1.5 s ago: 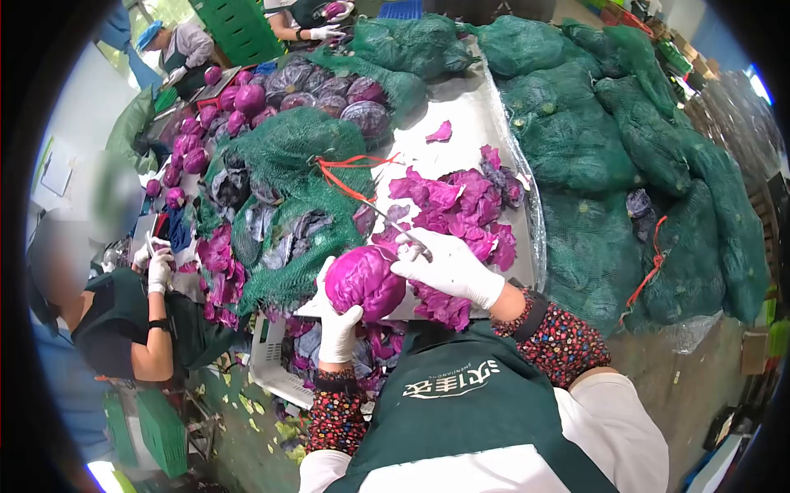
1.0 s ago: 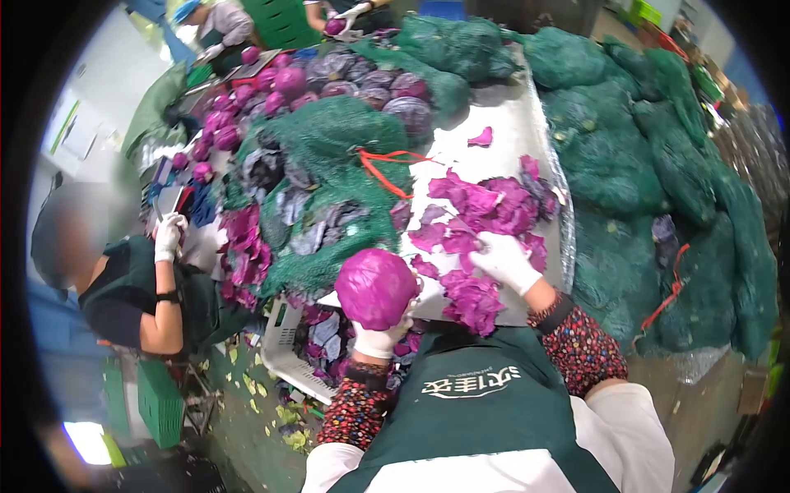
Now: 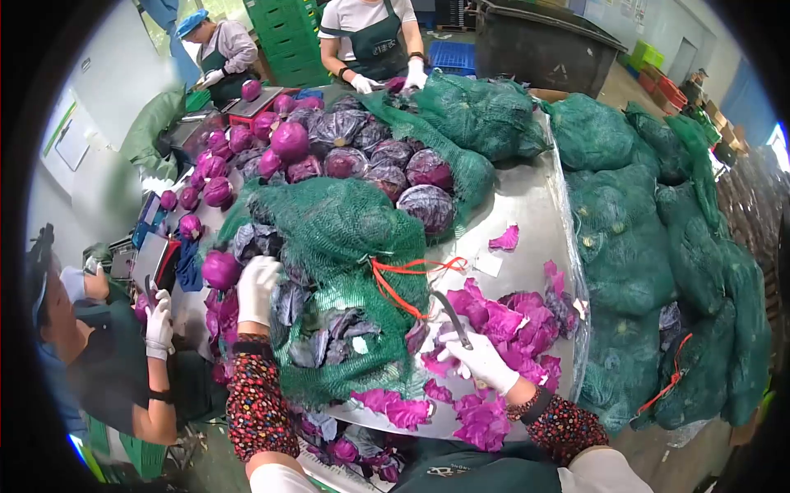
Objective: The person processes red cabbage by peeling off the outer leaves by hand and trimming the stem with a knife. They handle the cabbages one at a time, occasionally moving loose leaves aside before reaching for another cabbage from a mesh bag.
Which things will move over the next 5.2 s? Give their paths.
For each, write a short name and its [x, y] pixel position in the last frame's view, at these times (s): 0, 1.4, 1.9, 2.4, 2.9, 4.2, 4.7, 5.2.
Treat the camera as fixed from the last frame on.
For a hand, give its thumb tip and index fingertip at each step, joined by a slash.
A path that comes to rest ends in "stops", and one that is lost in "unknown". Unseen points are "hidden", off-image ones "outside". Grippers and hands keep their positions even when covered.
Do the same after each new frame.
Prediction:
red cabbage: [425, 208] [425, 208] [425, 208] [458, 289] [438, 328] [447, 376] [459, 381] [441, 392]
curved knife: [453, 319] [537, 308] [524, 298] [508, 287] [503, 303] hidden hidden hidden
pile of loose cabbage leaves: [504, 335] [515, 364] [365, 434] [343, 459] stops
left hand: [258, 275]/[263, 265] [511, 392]/[493, 340] [390, 463]/[381, 432] [459, 321]/[455, 294] [464, 360]/[428, 331] [480, 397]/[459, 369] [485, 420]/[466, 386] [470, 437]/[444, 396]
right hand: [451, 351]/[444, 345] [536, 327]/[540, 301] [410, 452]/[399, 427] [497, 307]/[506, 295] [493, 324]/[496, 313] [497, 384]/[498, 375] [500, 380]/[500, 374] [475, 377]/[485, 370]

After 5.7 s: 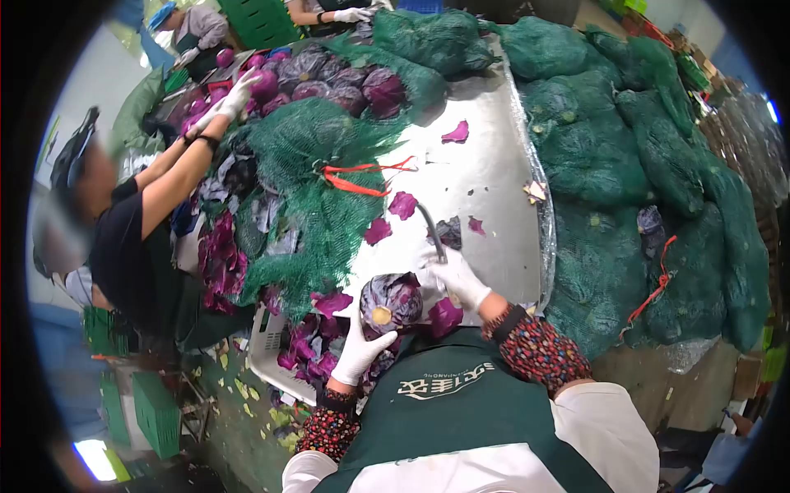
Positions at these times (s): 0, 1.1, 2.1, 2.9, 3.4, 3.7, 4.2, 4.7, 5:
red cabbage: [391, 303] [375, 316] [411, 271] [412, 273] [381, 286] [392, 285] [412, 287] [419, 298] [406, 290]
curved knife: [430, 230] hidden hidden [414, 245] [438, 214] [404, 246] [410, 276] [431, 227] [432, 254]
dark cupped outer cabbage leaf: hidden [411, 243] [478, 215] stops
left hand: [399, 335]/[363, 289] [372, 321]/[354, 303] [426, 292]/[393, 241] [425, 296]/[392, 249] [385, 313]/[360, 263] [399, 304]/[369, 270] [433, 303]/[401, 264] [428, 322]/[396, 272] [423, 308]/[385, 272]
right hand: [427, 269]/[421, 255] [426, 238]/[431, 223] [421, 253]/[422, 243] [431, 274]/[432, 251] [443, 247]/[450, 223] [401, 282]/[415, 259] [429, 289]/[427, 253] [439, 240]/[440, 228] [434, 277]/[429, 258]

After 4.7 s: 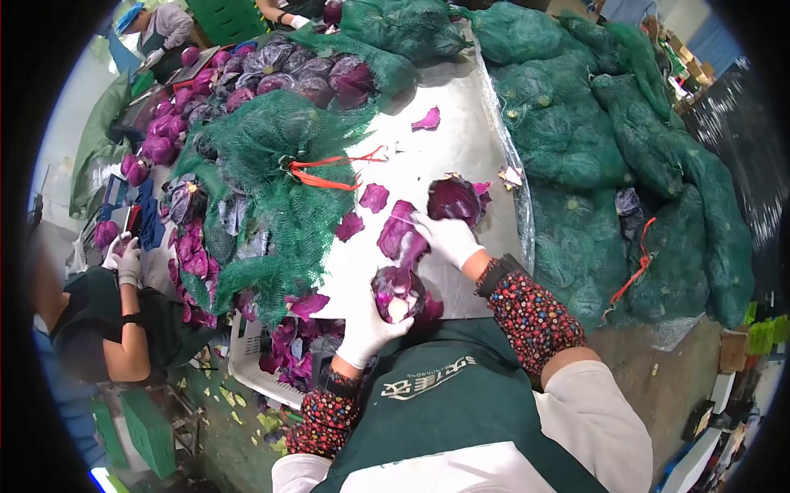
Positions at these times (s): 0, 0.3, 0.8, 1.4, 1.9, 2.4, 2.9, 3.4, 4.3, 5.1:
red cabbage: [397, 295] [383, 288] [402, 290] [397, 277] [391, 287] [388, 279] [395, 283] [394, 282] [419, 260] [404, 282]
curved knife: [405, 219] [408, 248] [408, 236] [387, 238] [406, 223] [398, 245] [384, 244] [405, 231] hidden [401, 236]
left hand: [409, 319]/[372, 269] [403, 306]/[360, 270] [419, 309]/[379, 269] [419, 295]/[382, 262] [411, 307]/[368, 270] [408, 301]/[364, 257] [409, 305]/[368, 261] [414, 304]/[365, 262] [435, 283]/[398, 247] [412, 306]/[379, 256]
right hand: [414, 232]/[415, 220] [412, 272]/[405, 252] [427, 265]/[420, 246] [419, 277]/[409, 261] [425, 245]/[420, 232] [406, 280]/[401, 255] [413, 267]/[404, 250] [421, 254]/[423, 236] [441, 256]/[438, 241] [416, 269]/[416, 248]

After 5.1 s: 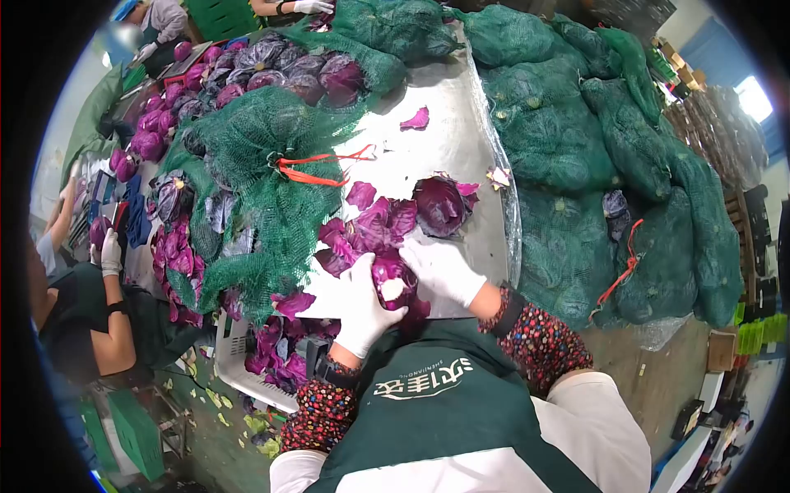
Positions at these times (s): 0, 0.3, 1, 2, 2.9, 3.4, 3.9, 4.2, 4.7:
red cabbage: [391, 281] [391, 281] [384, 284] [371, 279] [395, 271] [394, 272] [382, 287] [389, 284] [392, 274]
curved knife: [389, 234] [388, 233] [406, 219] [383, 219] [404, 254] [417, 233] [402, 262] [411, 251] [409, 222]
left hand: [399, 305]/[367, 254] [400, 309]/[371, 253] [392, 316]/[373, 256] [388, 305]/[350, 259] [415, 293]/[369, 251] [412, 291]/[367, 252] [399, 312]/[370, 262] [405, 300]/[372, 265] [400, 297]/[380, 244]
right hand: [403, 268]/[403, 246] [391, 269]/[399, 241] [405, 251]/[414, 227] [396, 234]/[403, 235] [420, 289]/[413, 269] [432, 251]/[418, 255] [393, 283]/[405, 254] [418, 275]/[426, 274] [408, 254]/[416, 230]

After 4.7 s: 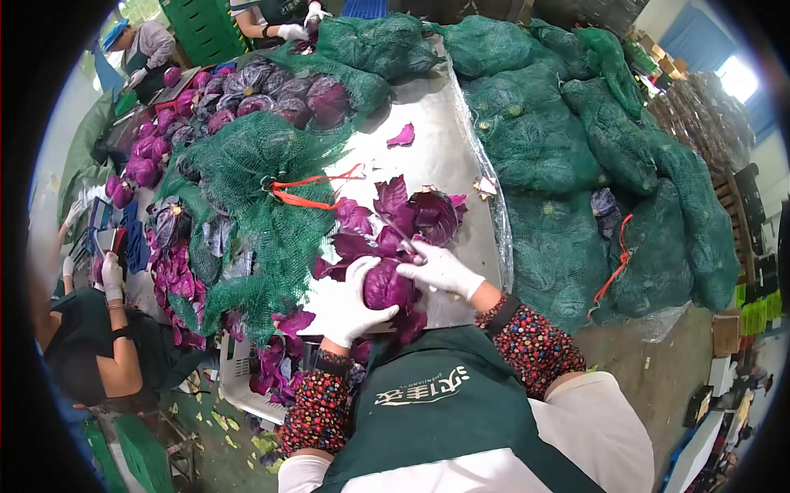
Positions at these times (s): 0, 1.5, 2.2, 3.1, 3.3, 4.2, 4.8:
red cabbage: [386, 287] [368, 311] [393, 284] [361, 311] [375, 304] [372, 289] [387, 283]
curved knife: [400, 237] [375, 262] [396, 264] [419, 226] [364, 256] [426, 231] [385, 272]
left hand: [396, 309]/[374, 260] [380, 336]/[354, 287] [403, 306]/[377, 256] [367, 317]/[346, 290] [361, 300]/[354, 282] [384, 307]/[351, 269] [404, 298]/[370, 262]
right hand: [400, 267]/[407, 244] [396, 280]/[402, 275] [415, 289]/[407, 257] [425, 257]/[429, 233] [385, 308]/[388, 263] [428, 260]/[433, 259] [413, 297]/[405, 280]

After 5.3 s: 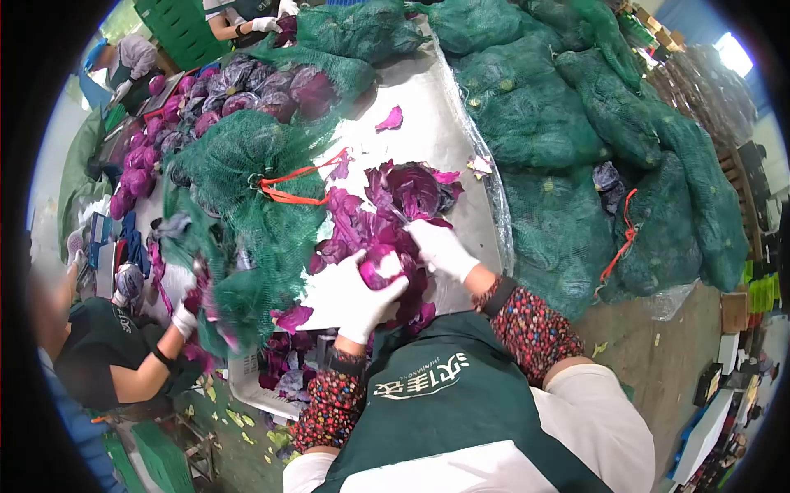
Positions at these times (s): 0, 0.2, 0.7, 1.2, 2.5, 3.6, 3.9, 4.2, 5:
red cabbage: [384, 269] [376, 280] [364, 291] [370, 297] [332, 299] [315, 316] [314, 328] [322, 327] [326, 321]
curved knife: [399, 217] [402, 220] [397, 220] [389, 257] [362, 250] [391, 210] [321, 265] [319, 328] [327, 317]
left hand: [401, 281]/[360, 253] [394, 298]/[350, 260] [380, 309]/[337, 270] [391, 319]/[345, 278] [340, 302]/[348, 272] [365, 312]/[348, 281] [322, 310]/[346, 280] [353, 315]/[347, 282] [330, 318]/[342, 280]
right hand: [414, 251]/[406, 243] [408, 252]/[405, 220] [410, 244]/[411, 225] [388, 288]/[399, 275] [371, 310]/[366, 268] [402, 258]/[402, 234] [350, 335]/[341, 293] [341, 328]/[340, 310] [350, 317]/[338, 294]

